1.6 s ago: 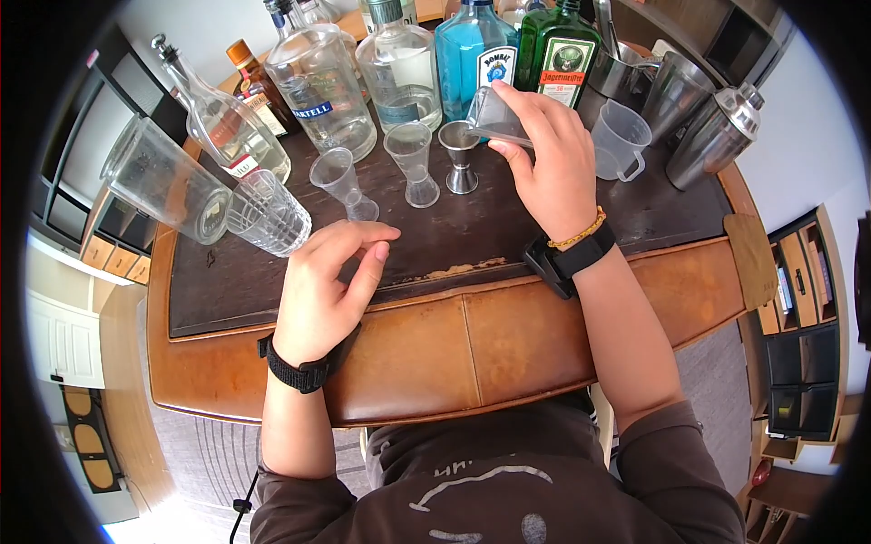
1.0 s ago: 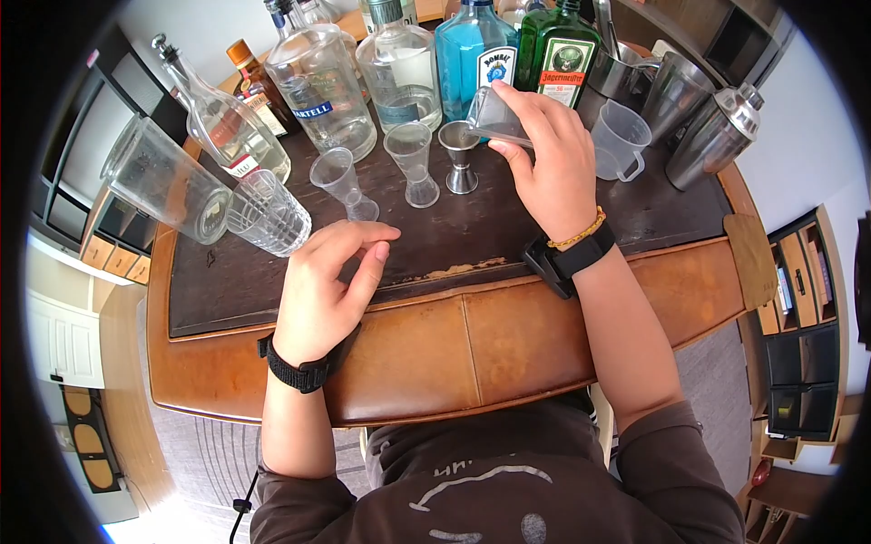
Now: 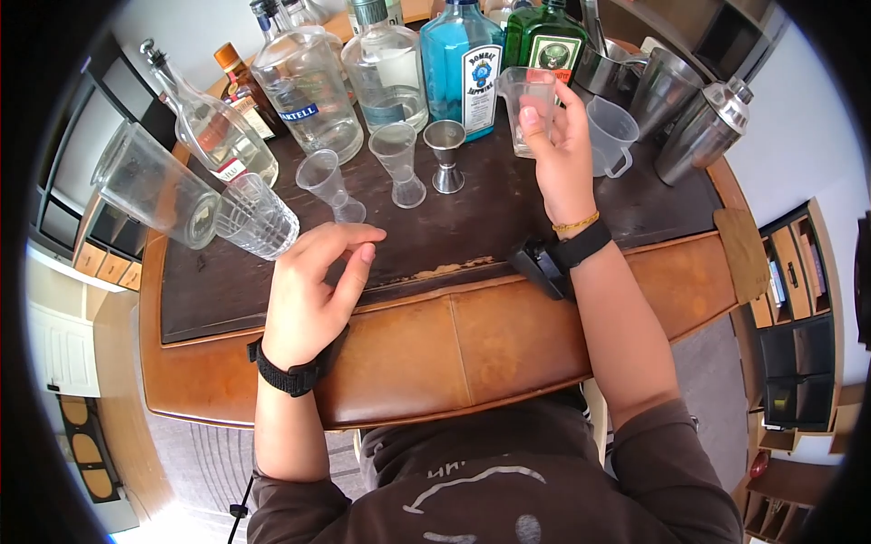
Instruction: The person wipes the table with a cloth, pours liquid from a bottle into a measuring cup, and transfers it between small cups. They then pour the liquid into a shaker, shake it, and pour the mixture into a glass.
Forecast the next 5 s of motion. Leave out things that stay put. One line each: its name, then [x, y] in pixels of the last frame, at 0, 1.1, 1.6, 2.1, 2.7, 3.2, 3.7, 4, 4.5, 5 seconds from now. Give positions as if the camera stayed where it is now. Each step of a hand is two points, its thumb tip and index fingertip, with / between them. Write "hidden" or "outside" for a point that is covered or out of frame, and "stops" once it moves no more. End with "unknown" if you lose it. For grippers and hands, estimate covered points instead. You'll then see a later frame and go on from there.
small square clear measuring cup: [528, 109] [519, 134] [494, 117] [494, 117] [494, 117] [494, 117] [494, 117] [494, 117] [494, 117] hidden
steel jigger: [445, 156] [445, 156] [445, 156] [444, 156] [443, 156] [444, 154] [446, 142] [441, 139] [431, 138] [434, 131]
right hand: [520, 110]/[544, 81] [512, 133]/[557, 96] [452, 173]/[476, 137] [437, 164]/[451, 139] [433, 166]/[439, 143] [435, 158]/[442, 138] [438, 145]/[439, 121] [432, 143]/[434, 118] [424, 143]/[428, 125] [426, 143]/[426, 116]

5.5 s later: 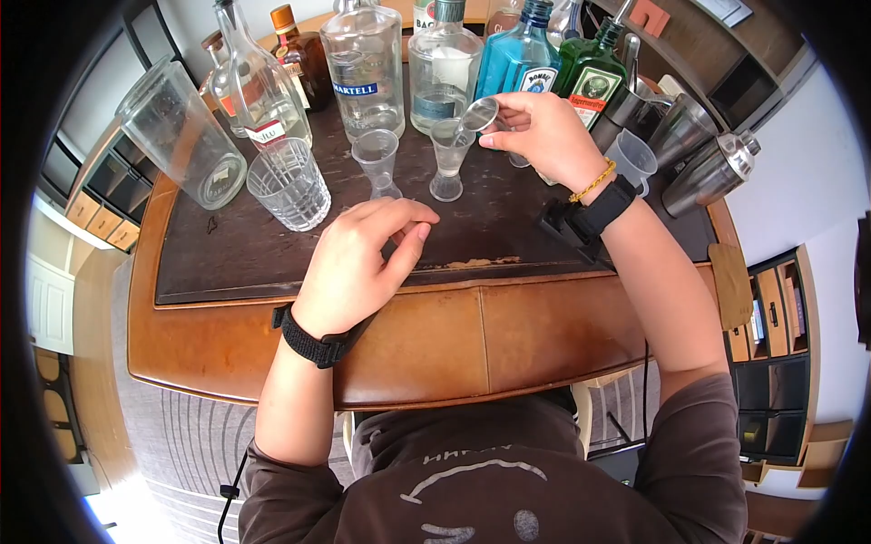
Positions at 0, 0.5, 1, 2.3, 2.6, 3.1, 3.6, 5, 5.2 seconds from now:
small square clear measuring cup: hidden hidden hidden [599, 157] [667, 164] [572, 215] [497, 231] [462, 141] [465, 135]
steel jigger: [493, 128] [470, 124] [510, 130] [510, 156] stops
left hand: [417, 231]/[425, 221] [419, 231]/[426, 221] [419, 232]/[427, 222] [452, 244]/[459, 235] [472, 253]/[483, 223] [485, 211]/[474, 162] [464, 208]/[417, 139] [428, 161]/[403, 136] [426, 156]/[400, 126]
right hand: [485, 141]/[486, 118] [480, 134]/[463, 102] [498, 141]/[512, 104] [551, 154]/[581, 139] [560, 140]/[612, 130] [476, 193]/[536, 154] [492, 188]/[485, 179] [449, 234]/[463, 252] [450, 238]/[463, 255]

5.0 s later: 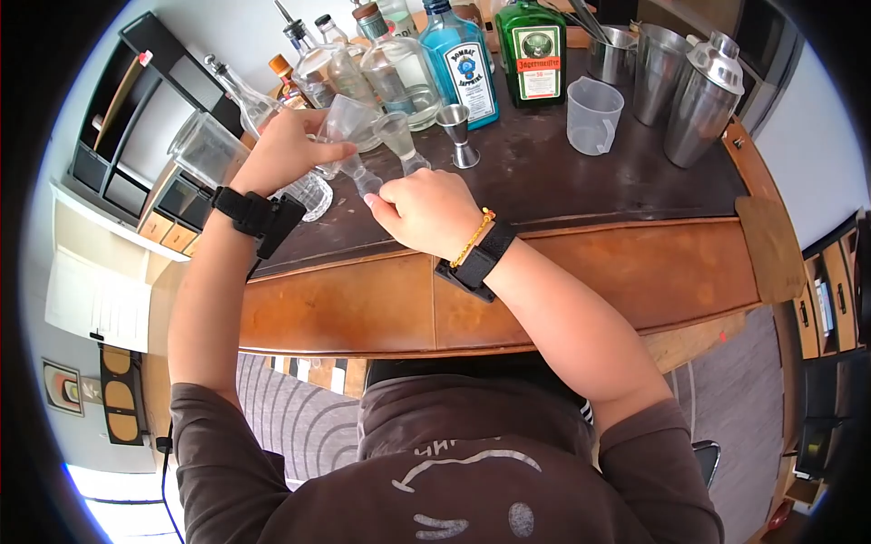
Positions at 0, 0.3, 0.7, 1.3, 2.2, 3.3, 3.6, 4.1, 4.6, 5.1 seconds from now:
small square clear measuring cup: [340, 129] [342, 124] [343, 122] [346, 120] [359, 108] [373, 136] [440, 88] [519, 116] stops
left hand: [350, 149]/[339, 137] [347, 146]/[334, 130] [346, 145]/[330, 133] [346, 150]/[344, 122] [354, 138]/[346, 98] [402, 152]/[352, 124] [436, 143]/[378, 94] [304, 129]/[305, 119] [348, 153]/[315, 117] [358, 163]/[328, 131]
right hand: [371, 201]/[397, 216] [372, 204]/[397, 218] [372, 206]/[396, 220] [371, 205]/[396, 220] [370, 206]/[397, 220] [362, 176]/[398, 138] [411, 116]/[455, 79] [504, 128]/[532, 111] [506, 148]/[534, 153] [389, 169]/[419, 124]

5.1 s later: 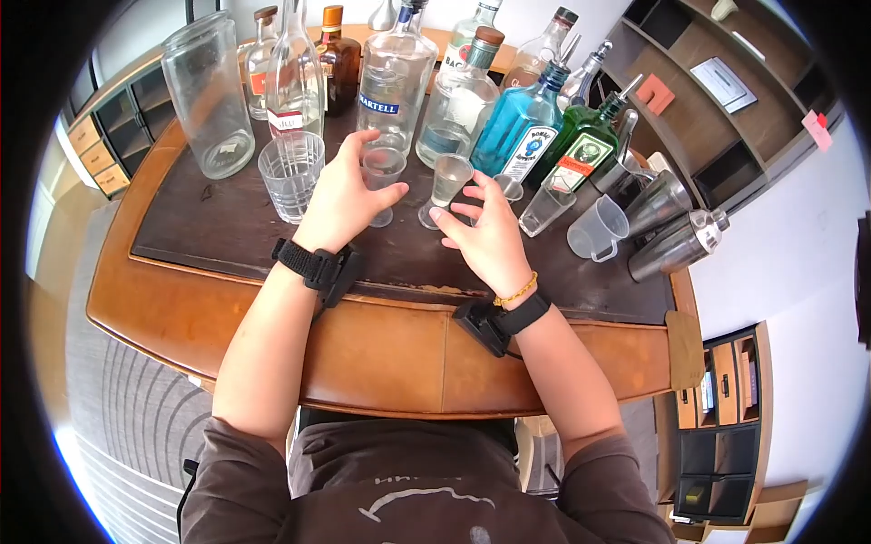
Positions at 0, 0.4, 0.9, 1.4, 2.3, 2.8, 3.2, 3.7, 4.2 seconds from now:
clear plastic jigger: [445, 189] [443, 187] [443, 186] [442, 181] [443, 171] [447, 166] [453, 166] [457, 160] [458, 157]
clear plastic jigger: [381, 182] [389, 185] [389, 185] [396, 188] [396, 189] [400, 192] [404, 195] stops
left hand: [400, 189]/[376, 133] [399, 196]/[384, 153] [393, 206]/[386, 174] [402, 209]/[400, 174] [403, 209]/[399, 171] [408, 213]/[404, 175] [408, 217]/[408, 175] [414, 219]/[415, 175] [416, 219]/[419, 174]
right hand: [432, 213]/[469, 176] [423, 203]/[452, 174] [425, 198]/[439, 182] [426, 196]/[446, 183] [452, 196]/[464, 155] [464, 190]/[467, 145] [474, 184]/[463, 143] [482, 179]/[467, 136] [467, 181]/[477, 143]

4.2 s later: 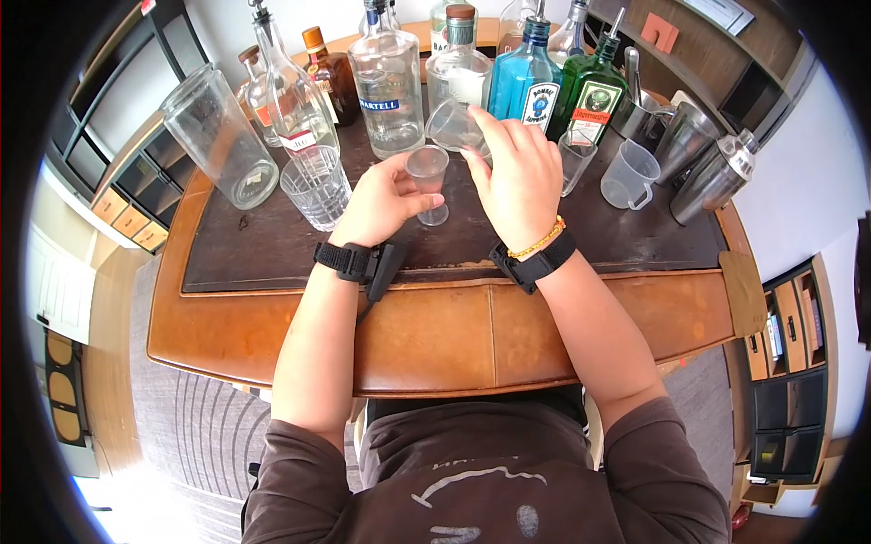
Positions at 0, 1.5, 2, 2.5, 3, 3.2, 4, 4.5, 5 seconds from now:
clear plastic jigger: [460, 132] [468, 171] stops
clear plastic jigger: [430, 184] [259, 188] [262, 193] [262, 187] [259, 188] [260, 189] [270, 184] [275, 174] [281, 153]
left hand: [438, 201]/[432, 158] [268, 189]/[262, 153] [272, 196]/[265, 170] [271, 193]/[260, 170] [270, 196]/[251, 164] [271, 198]/[253, 163] [275, 196]/[263, 161] [275, 192]/[276, 155] [268, 170]/[281, 127]
right hand: [475, 153]/[472, 115] [450, 187]/[471, 160] stops

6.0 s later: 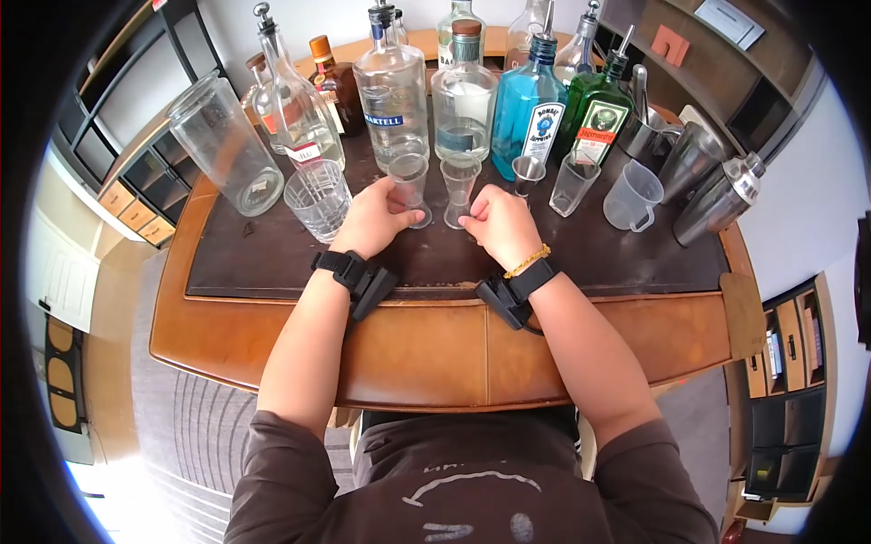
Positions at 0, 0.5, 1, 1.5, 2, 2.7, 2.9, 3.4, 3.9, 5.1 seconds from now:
left hand: [418, 216]/[403, 194] [413, 217]/[393, 206] [436, 219]/[408, 192] [656, 447]/[798, 280] [509, 496]/outside [515, 446]/[621, 511] [663, 410]/[756, 288] [662, 481]/[764, 402] [550, 139]/[521, 102] [330, 216]/[267, 150]
right hand: [461, 224]/[478, 211] [451, 226]/[464, 229] [454, 219]/[500, 229] [631, 363]/[673, 52] outside outside [431, 498]/outside [509, 148]/[502, 60] [601, 151]/[669, 196] [709, 183]/[810, 107]

